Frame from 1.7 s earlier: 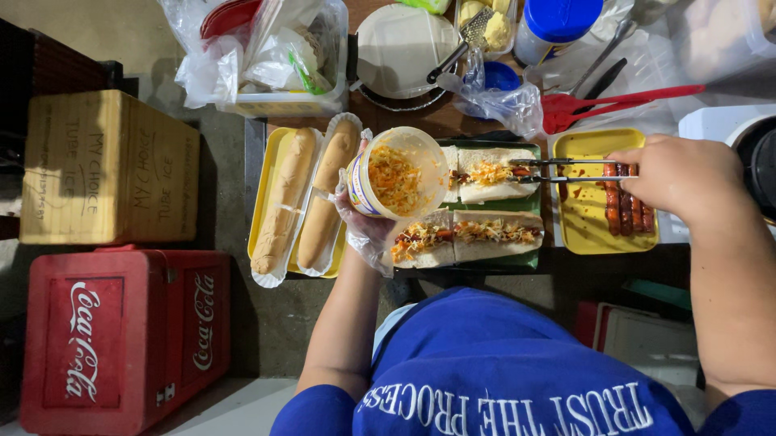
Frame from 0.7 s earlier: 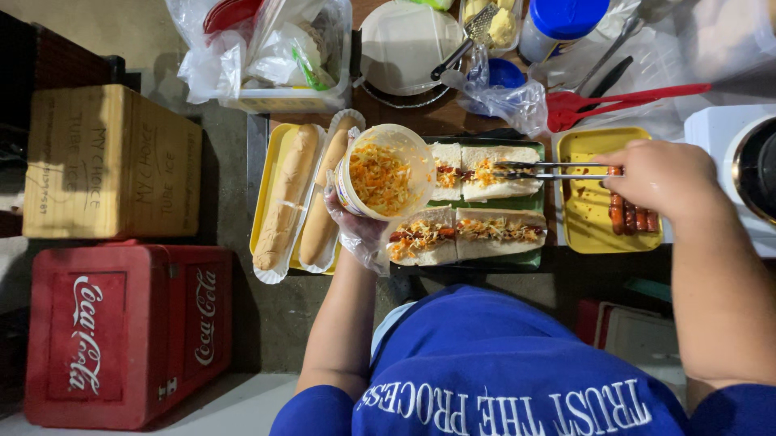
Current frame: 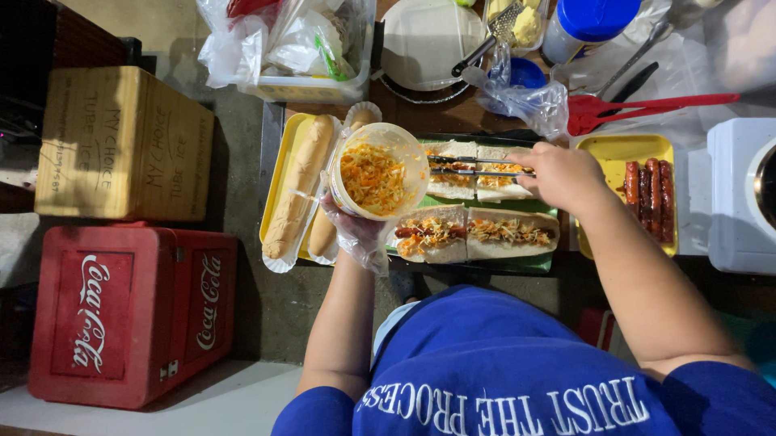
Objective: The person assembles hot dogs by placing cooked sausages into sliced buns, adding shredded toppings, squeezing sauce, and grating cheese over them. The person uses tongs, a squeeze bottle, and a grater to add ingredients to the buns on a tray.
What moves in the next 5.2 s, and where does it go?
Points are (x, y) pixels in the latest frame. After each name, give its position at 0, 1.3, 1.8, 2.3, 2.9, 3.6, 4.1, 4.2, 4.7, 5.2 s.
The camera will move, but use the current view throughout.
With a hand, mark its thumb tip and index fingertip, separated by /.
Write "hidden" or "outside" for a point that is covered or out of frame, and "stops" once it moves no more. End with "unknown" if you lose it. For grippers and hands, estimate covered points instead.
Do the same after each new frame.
plastic jar of shredded vegetables: (377, 172) (430, 157) (429, 154) (433, 154) (452, 160) (431, 152) (370, 192) (366, 200) (353, 211) (339, 213)
metal tongs with black tips: (485, 166) (521, 151) (529, 133) (537, 144) (578, 154) (710, 132) (629, 94) (625, 91) (641, 82) (641, 82)
crumpled clear plastic bag: (527, 102) (527, 102) (527, 102) (527, 102) (527, 102) (527, 102) (527, 102) (527, 102) (531, 76) (410, 106)
left hand: (319, 195)/(351, 156) (384, 165)/(404, 120) (380, 166)/(402, 119) (374, 164)/(399, 120) (382, 162)/(411, 119) (367, 161)/(403, 130) (327, 212)/(359, 167) (326, 218)/(356, 173) (315, 226)/(345, 180) (303, 231)/(331, 180)
right hand: (520, 183)/(511, 160) (593, 167)/(581, 124) (606, 143)/(584, 100) (608, 149)/(587, 103) (622, 160)/(604, 110) (728, 185)/(758, 138) (663, 113)/(662, 81) (649, 108)/(651, 80) (548, 92)/(538, 71) (435, 111)/(431, 114)

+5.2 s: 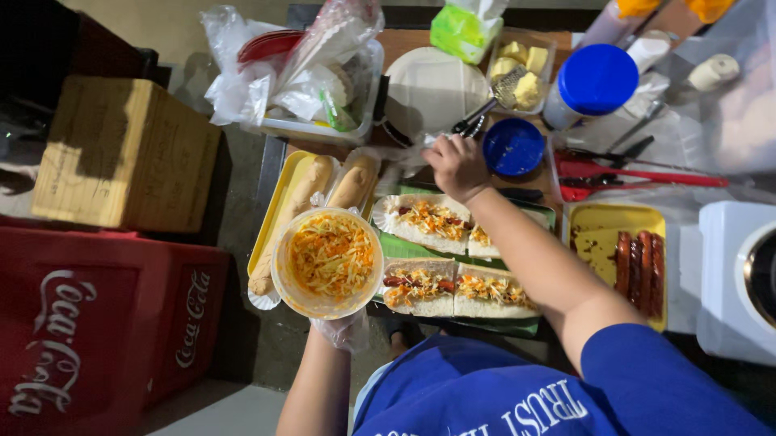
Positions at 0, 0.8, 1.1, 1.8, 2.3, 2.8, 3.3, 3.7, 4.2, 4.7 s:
plastic jar of shredded vegetables: (327, 263) (339, 241) (400, 206) (463, 204) (518, 151) (514, 162) stops
crumpled clear plastic bag: (410, 155) (421, 143) stops
blue jar lid: (513, 148) (512, 141) (495, 153) (487, 200) (524, 140) (582, 122) stops
ketchup squeeze bottle with orange cap: (616, 22) (616, 22) (616, 22) (616, 22) (616, 22) (616, 22) (610, 11) outside (559, 189) (470, 296)
left hand: (291, 272)/(325, 220) (295, 269)/(330, 215) (345, 215)/(387, 185) (420, 203)/(469, 180) (446, 174)/(437, 146) (364, 219)/(349, 191) (320, 261)/(305, 224) (443, 163)/(430, 98) (632, 99)/(627, 78) (419, 256)/(422, 242)
right hand: (435, 157)/(431, 159) (496, 169)/(502, 158) (539, 147)/(528, 113) (467, 238)/(464, 162) (494, 180)/(502, 114) outside outside outside (690, 91)/(743, 3) (521, 302)/(467, 260)

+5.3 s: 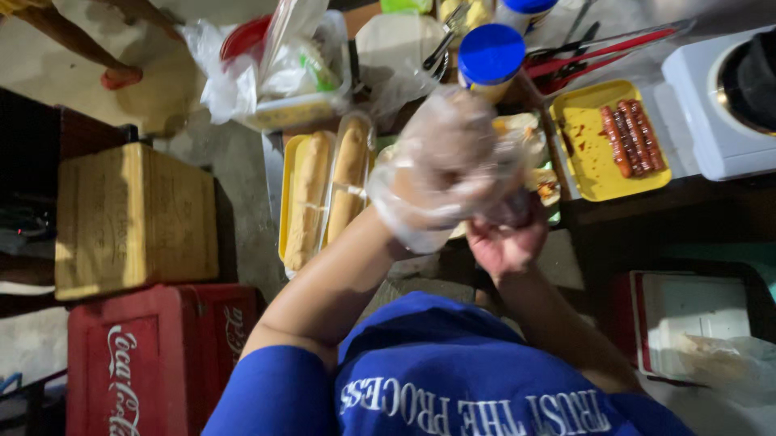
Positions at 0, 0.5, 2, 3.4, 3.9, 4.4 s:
ketchup squeeze bottle with orange cap: (509, 194) (553, 203) (511, 178) (558, 168) (579, 143) (610, 150)
left hand: (500, 165)/(474, 179) (488, 281)/(477, 274) (498, 270)/(495, 273) (543, 262)/(536, 268) (555, 257)/(554, 258) (572, 254)/(573, 255)
right hand: (541, 198)/(512, 182) (600, 195)/(553, 174) (502, 194)/(533, 162) (546, 183)/(585, 148) (567, 174)/(606, 143) (594, 171)/(633, 141)

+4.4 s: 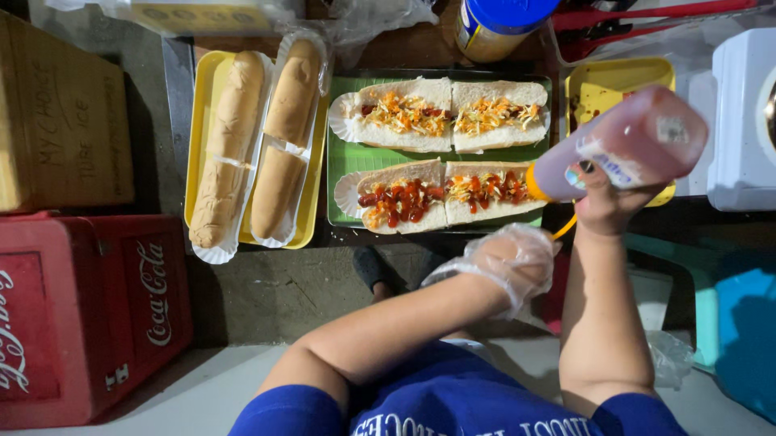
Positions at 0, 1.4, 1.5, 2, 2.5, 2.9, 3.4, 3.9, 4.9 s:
ketchup squeeze bottle with orange cap: (618, 148) (433, 48) (438, 32) (473, 61) (523, 53) (546, 53) (593, 63) (630, 45) (632, 107)
left hand: (543, 263)/(543, 262) (440, 196)/(435, 194) (447, 194)/(442, 194) (451, 198)/(450, 195) (483, 206)/(480, 204) (495, 203)/(490, 203) (519, 206)/(515, 196) (522, 191)/(524, 181) (523, 178)/(515, 121)
right hand: (589, 165)/(644, 139) (427, 80)/(487, 15) (436, 83)/(497, 20) (459, 86)/(527, 32) (498, 102)/(567, 46) (523, 95)/(590, 45) (564, 92)/(638, 45) (606, 76)/(687, 47) (669, 107)/(605, 79)

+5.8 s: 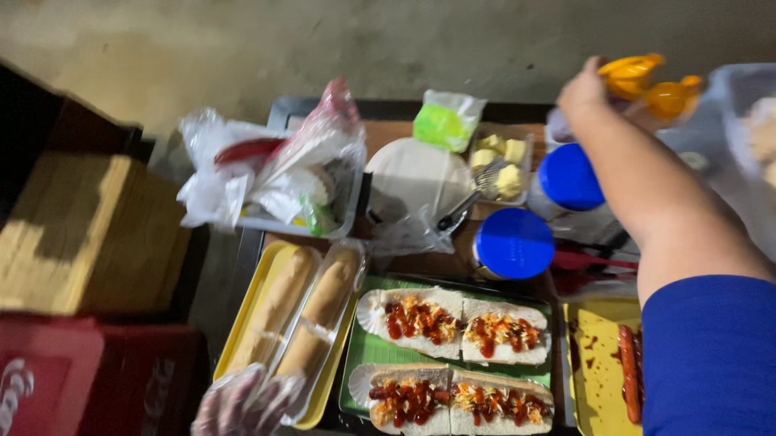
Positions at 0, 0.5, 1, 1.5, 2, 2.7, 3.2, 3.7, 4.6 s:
ketchup squeeze bottle with orange cap: (594, 99) (606, 108) (593, 123) stops
left hand: (263, 387)/(274, 366) (340, 353)/(334, 318) (491, 192)/(467, 174) (407, 229)/(480, 191) (273, 337)/(376, 279) (325, 347)/(361, 353) (371, 425)/(407, 408) outside/(356, 375) outside/(425, 414)
right hand: (576, 103)/(578, 93) (565, 136)/(564, 123) (519, 148)/(517, 134) (510, 161)/(508, 173) (466, 254)/(455, 250) (420, 326)/(408, 294) (480, 353)/(478, 401) outside outside

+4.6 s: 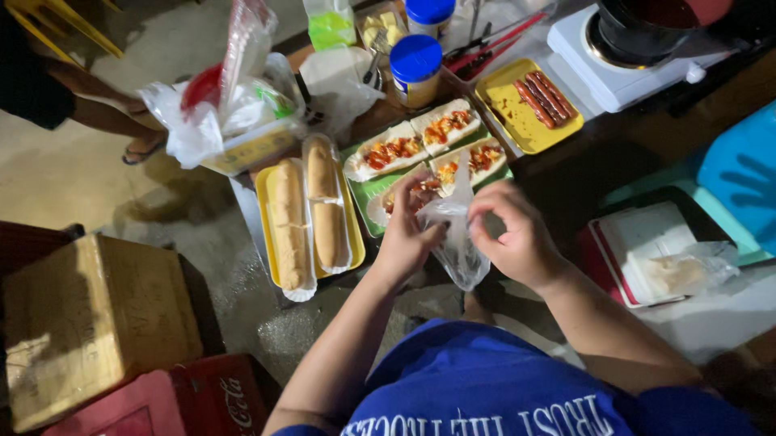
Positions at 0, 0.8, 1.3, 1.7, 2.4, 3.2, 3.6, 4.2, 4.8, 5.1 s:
left hand: (440, 231)/(423, 183) (524, 193)/(532, 188) (586, 158)/(594, 134) (636, 162)/(654, 129) (636, 182)/(645, 165) (595, 106)/(580, 93) (529, 116)/(522, 117) (621, 147)/(613, 125) (585, 161)/(566, 145) (591, 171)/(595, 148)
right hand: (475, 226)/(479, 223) (640, 166)/(612, 122) (575, 148)/(561, 122) (592, 129)/(572, 109) (691, 112)/(655, 85) (649, 106)/(588, 104) (626, 166)/(587, 143) (617, 109)/(574, 110) (561, 117)/(531, 110) (532, 146)/(522, 105)

